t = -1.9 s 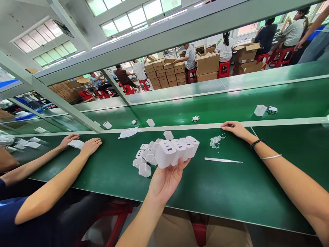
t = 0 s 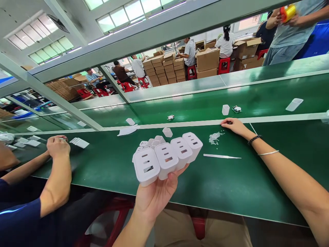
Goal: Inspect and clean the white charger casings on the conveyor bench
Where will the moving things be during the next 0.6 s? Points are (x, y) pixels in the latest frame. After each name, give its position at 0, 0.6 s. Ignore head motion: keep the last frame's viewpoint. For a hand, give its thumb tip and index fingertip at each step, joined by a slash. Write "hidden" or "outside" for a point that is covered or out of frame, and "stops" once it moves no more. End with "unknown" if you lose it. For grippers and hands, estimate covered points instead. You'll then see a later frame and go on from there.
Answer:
row of four white charger casings: (170, 156) (183, 135)
left hand: (157, 161)/(165, 138) (183, 140)/(175, 126)

